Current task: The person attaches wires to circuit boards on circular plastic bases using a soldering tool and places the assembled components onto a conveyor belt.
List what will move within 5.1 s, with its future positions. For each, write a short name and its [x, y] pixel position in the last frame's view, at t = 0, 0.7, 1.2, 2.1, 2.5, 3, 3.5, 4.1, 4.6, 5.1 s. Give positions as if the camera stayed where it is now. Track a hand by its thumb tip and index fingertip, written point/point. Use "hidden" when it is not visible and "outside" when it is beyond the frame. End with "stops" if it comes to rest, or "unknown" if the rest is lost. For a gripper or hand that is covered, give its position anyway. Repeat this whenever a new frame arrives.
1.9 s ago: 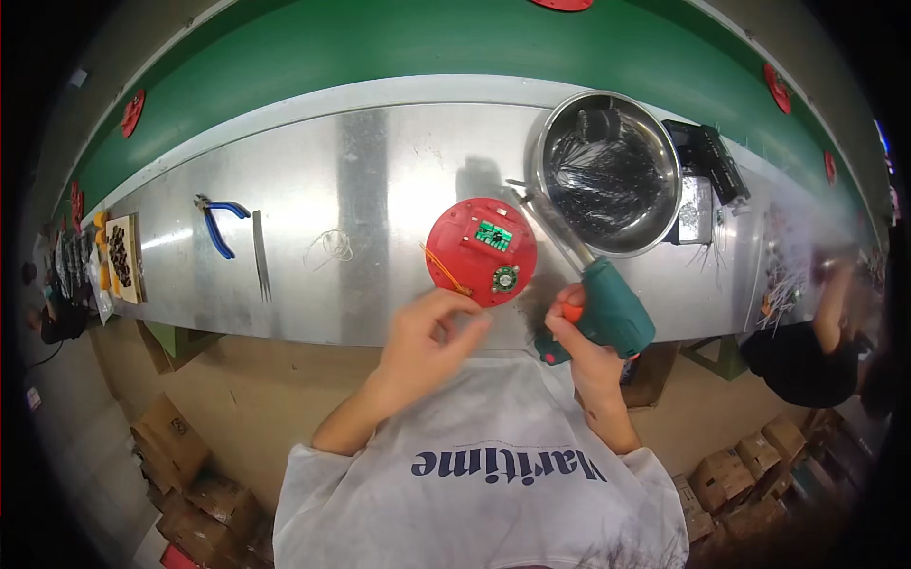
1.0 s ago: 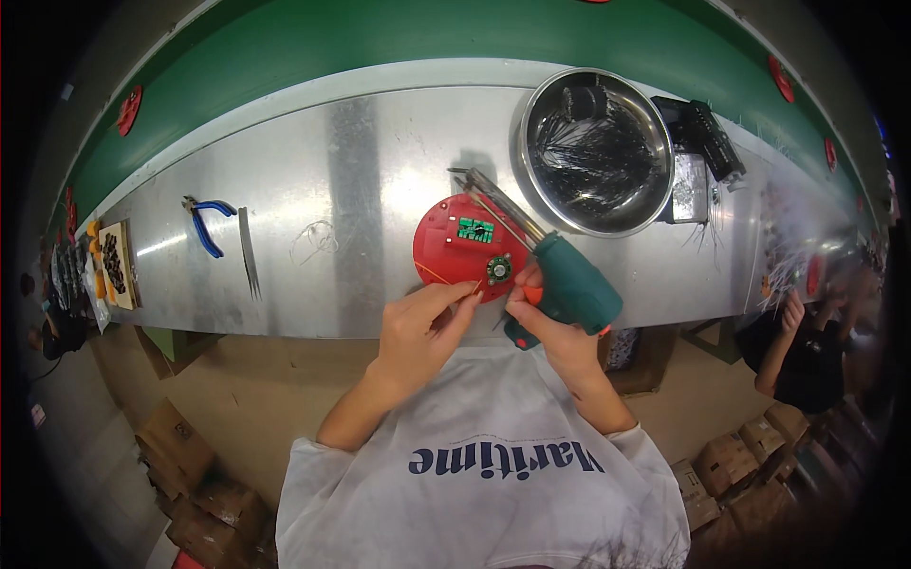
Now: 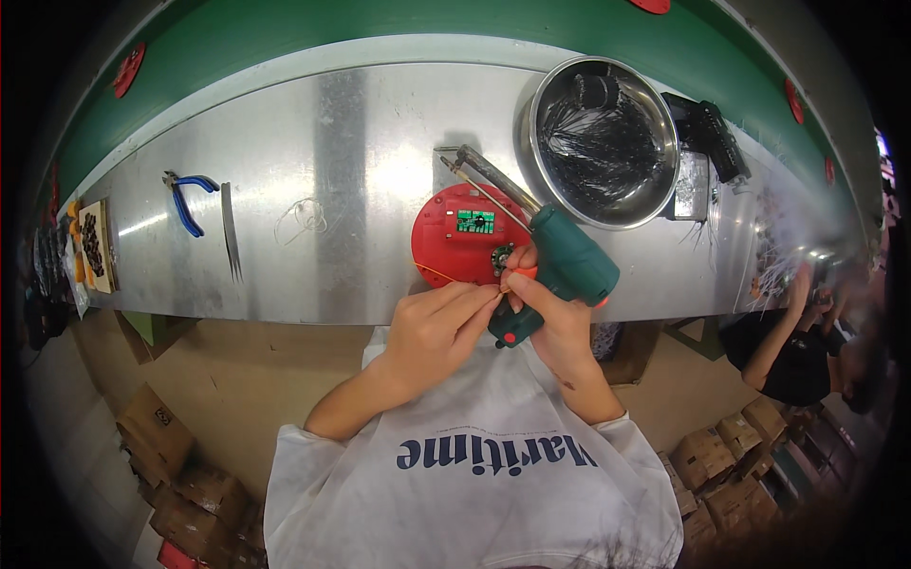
teal soldering gun: [568, 253] [588, 260] [604, 319] [596, 334] [629, 328] [637, 328] [634, 322] [636, 314] [631, 316] [641, 320]
red round base with circuit board: [470, 240] [470, 240] [473, 241] [472, 242] [471, 241] [473, 241] [449, 180] outside stops
red round base with circuit board: [128, 70] [128, 70] [128, 70] [128, 70] [128, 70] [128, 70] [128, 70] [128, 70] outside [504, 216]
left hand: [487, 301]/[493, 290] [469, 277]/[472, 266] [469, 252]/[468, 248] [468, 251]/[468, 246] [467, 253]/[466, 248] [462, 253]/[456, 249] [435, 185]/[429, 132] [260, 21]/[249, 18] [224, 5]/[205, 12] [441, 215]/[468, 178]
right hand: [514, 285]/[524, 254] [540, 276]/[543, 257] [560, 333]/[567, 316] [561, 332]/[567, 319] [595, 341]/[590, 318] [612, 340]/[602, 312] [613, 330]/[602, 313] [615, 320]/[604, 306] [608, 322]/[599, 309] [622, 325]/[607, 310]

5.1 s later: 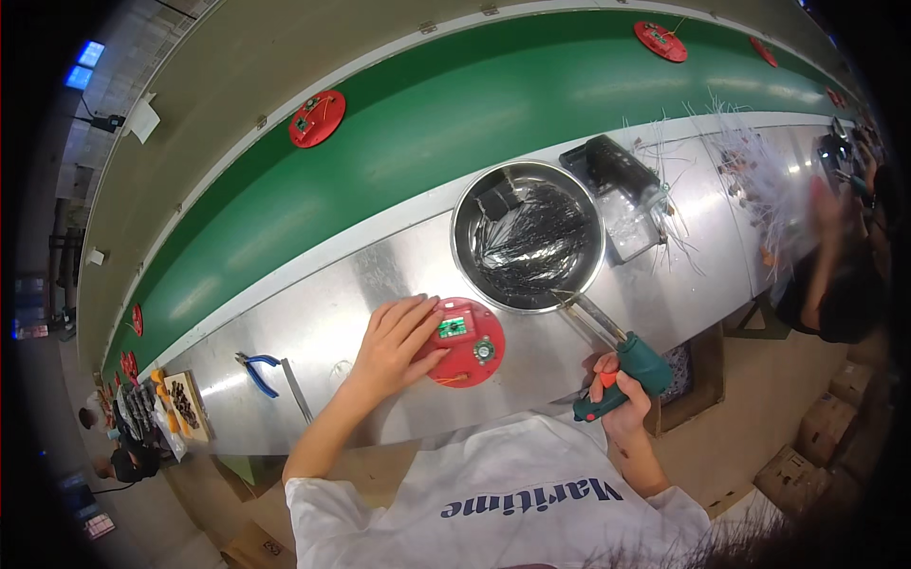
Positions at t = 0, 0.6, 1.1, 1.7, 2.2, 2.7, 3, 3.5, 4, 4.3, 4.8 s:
teal soldering gun: [642, 363] [647, 361] [648, 362] [562, 360] [551, 365] [559, 362] [574, 353] [560, 352] [543, 348] [547, 345] [545, 335]
thin black wire sleeve: hidden hidden [493, 260] [508, 407] [505, 404] [511, 402] [509, 401] [506, 400] [493, 386] [500, 392] [502, 382]
left hand: [436, 347]/[439, 316] [506, 254]/[516, 247] [482, 266]/[480, 257] [501, 417]/[502, 408] [502, 413]/[505, 403] [506, 411]/[506, 403] [457, 390]/[455, 384] [468, 391]/[466, 381] [487, 398]/[486, 385] [499, 405]/[498, 393] [494, 394]/[494, 383]
right hand: [623, 375]/[608, 367] [629, 372]/[613, 365] [628, 374]/[613, 367] [519, 402]/[525, 371] [511, 403]/[514, 374] [520, 399]/[521, 371] [531, 389]/[535, 361] [519, 388]/[522, 362] [502, 389]/[506, 360] [505, 386]/[510, 357] [510, 375]/[515, 350]

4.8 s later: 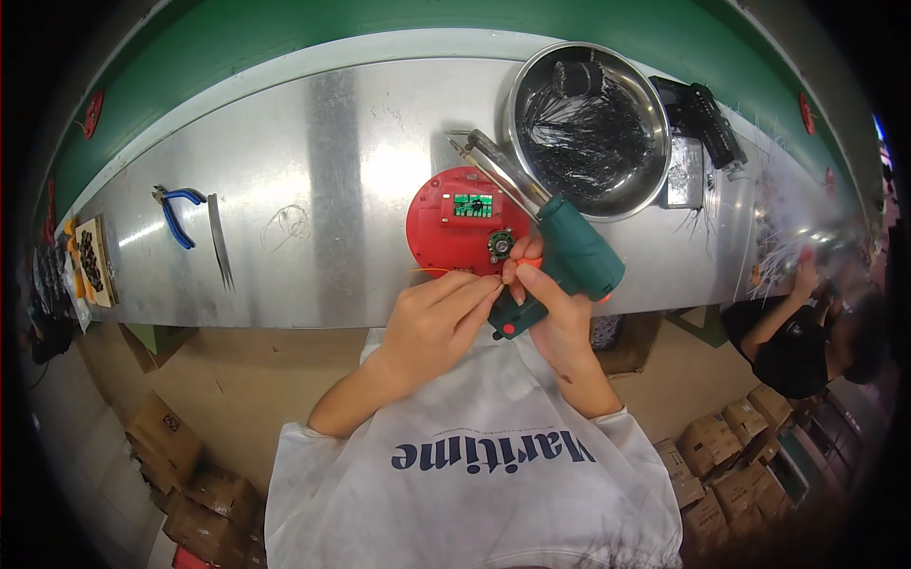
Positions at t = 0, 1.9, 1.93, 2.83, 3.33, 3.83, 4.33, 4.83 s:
teal soldering gun: [575, 245] [602, 311] [602, 312] [637, 313] [640, 311] [641, 305] [639, 308] [635, 310]
red round base with circuit board: [465, 226] [467, 229] [467, 228] [460, 231] [461, 236] outside stops
red round base with circuit board: [93, 114] [93, 114] [93, 114] [93, 114] [93, 114] [93, 114] [147, 14] [169, 39]
left hand: [486, 293]/[494, 280] [467, 232]/[466, 229] [468, 232]/[466, 229] [464, 238]/[461, 232] [443, 228]/[455, 178] [183, 44]/[153, 51] [199, 30]/[179, 29] [171, 50]/[154, 43]
right hand: [518, 277]/[530, 248] [560, 320]/[566, 303] [560, 320]/[567, 302] [612, 325]/[601, 301] [615, 318]/[604, 301] [622, 310]/[611, 297] [621, 310]/[607, 300] [615, 314]/[602, 300]

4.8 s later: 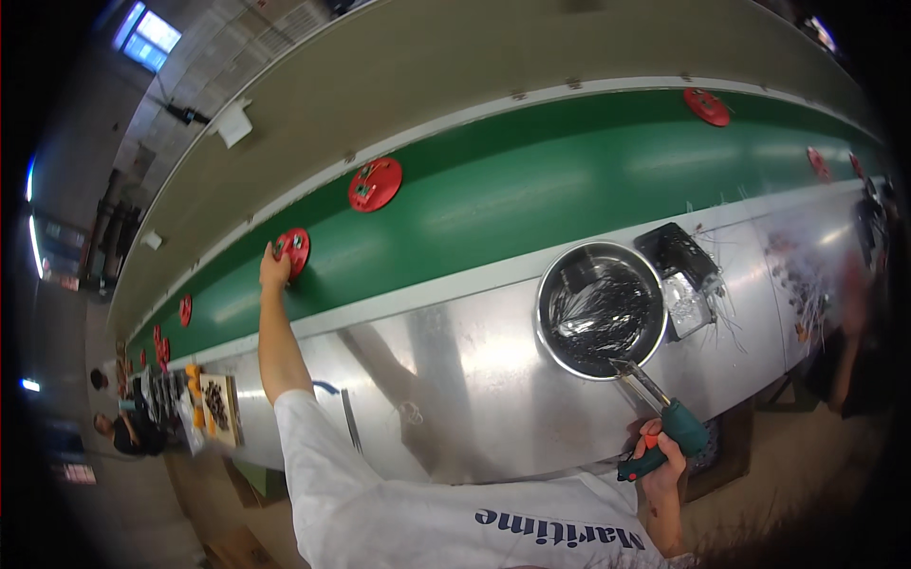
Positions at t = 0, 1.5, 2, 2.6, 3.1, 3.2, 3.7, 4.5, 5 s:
teal soldering gun: [682, 427] [685, 423] [684, 421] [679, 422] [611, 415] [612, 414] [629, 410] [597, 410] [591, 403]
red round base with circuit board: [290, 253] [518, 401] stops
thin black wire sleeve: hidden hidden [593, 319] [584, 416] [563, 451] [561, 451] [556, 452] [548, 454] [548, 442]
left hand: [286, 252]/[269, 241] [578, 320]/[576, 315] [585, 326]/[583, 319] [576, 423]/[573, 416] [557, 462]/[555, 456] [555, 463]/[552, 454] [507, 406]/[503, 412] [528, 444]/[530, 433] [548, 455]/[549, 442]
right hand: [664, 436]/[654, 428] [667, 430]/[654, 426] [668, 428]/[654, 424] [654, 432]/[646, 425] [568, 445]/[576, 422] [569, 444]/[578, 422] [584, 441]/[595, 417] [555, 442]/[564, 420] [551, 434]/[558, 411]

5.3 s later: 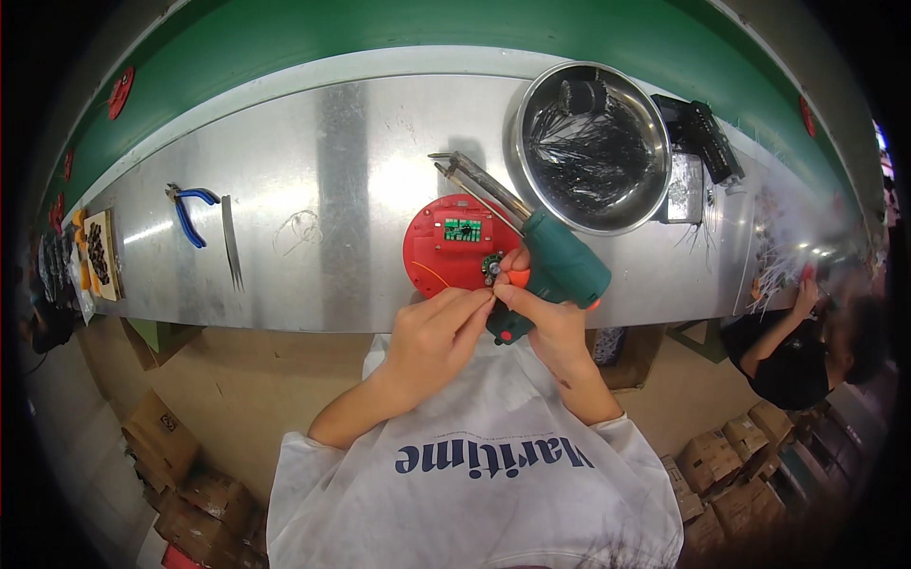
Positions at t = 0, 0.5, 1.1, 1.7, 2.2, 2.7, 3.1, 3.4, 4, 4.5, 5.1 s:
teal soldering gun: [562, 257] [561, 255] [605, 315] [601, 323] [615, 326] [630, 331] [633, 325] [637, 322] stops
red round base with circuit board: [460, 250] [460, 250] [460, 248] [462, 247] [463, 248] [465, 248] [461, 257] [426, 148] outside stops
red round base with circuit board: [120, 92] [120, 92] [120, 92] [120, 92] [120, 92] [120, 92] [120, 92] [120, 92] [207, 29] [316, 39] [477, 238]
left hand: [484, 303]/[489, 293] [482, 304]/[486, 291] [461, 258]/[460, 255] [461, 256]/[458, 254] [462, 257]/[457, 255] [458, 255]/[452, 255] [441, 267]/[453, 210] [402, 154]/[391, 109] [191, 44]/[167, 46] [304, 43]/[296, 19] [560, 177]/[579, 165]
right hand: [503, 290]/[517, 260] [504, 286]/[513, 260] [555, 328]/[559, 305] [557, 336]/[564, 321] [574, 338]/[575, 313] [600, 344]/[592, 323] [608, 335]/[599, 317] [613, 330]/[604, 314] [621, 329]/[609, 319] stops

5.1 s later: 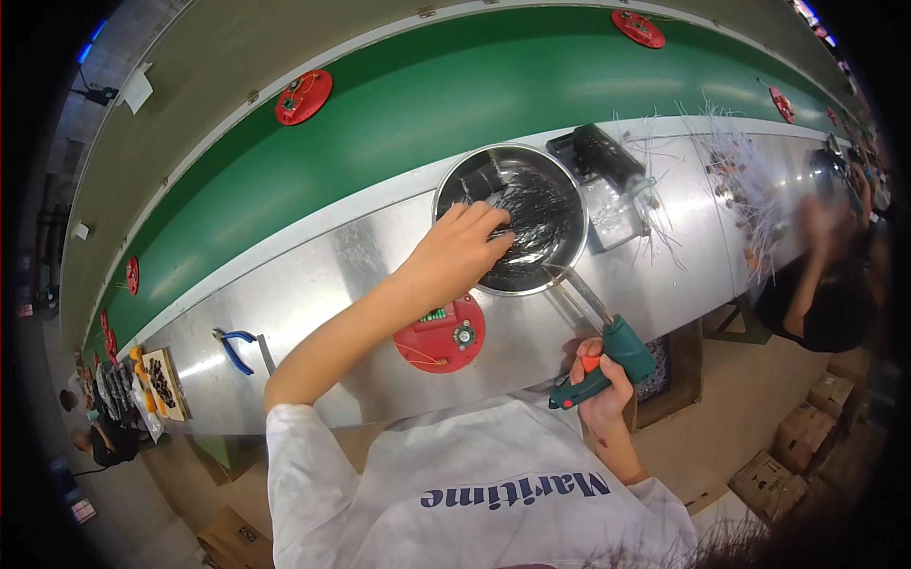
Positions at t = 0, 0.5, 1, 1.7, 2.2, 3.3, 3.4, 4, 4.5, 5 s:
teal soldering gun: [625, 349] [626, 344] [624, 343] [612, 344] [554, 333] [518, 324] [519, 323] [517, 315] [536, 319] [585, 356]
thin black wire sleeve: hidden hidden [510, 236] [518, 353] [498, 383] [468, 364] [472, 368] [472, 361] hidden hidden
left hand: [494, 254]/[505, 238] [497, 242]/[499, 235] [503, 240]/[494, 235] [496, 367]/[497, 358] [492, 395]/[493, 394] [465, 377]/[465, 367] [470, 378]/[469, 368] [468, 375]/[466, 366] [459, 366]/[457, 356] [447, 337]/[443, 336]
right hand: [606, 358]/[593, 351] [608, 355]/[592, 349] [607, 353]/[590, 348] [584, 361]/[573, 348] [505, 373]/[512, 342] [474, 365]/[480, 330] [475, 364]/[481, 331] [480, 354]/[484, 328] [501, 347]/[500, 330] [548, 379]/[549, 363]

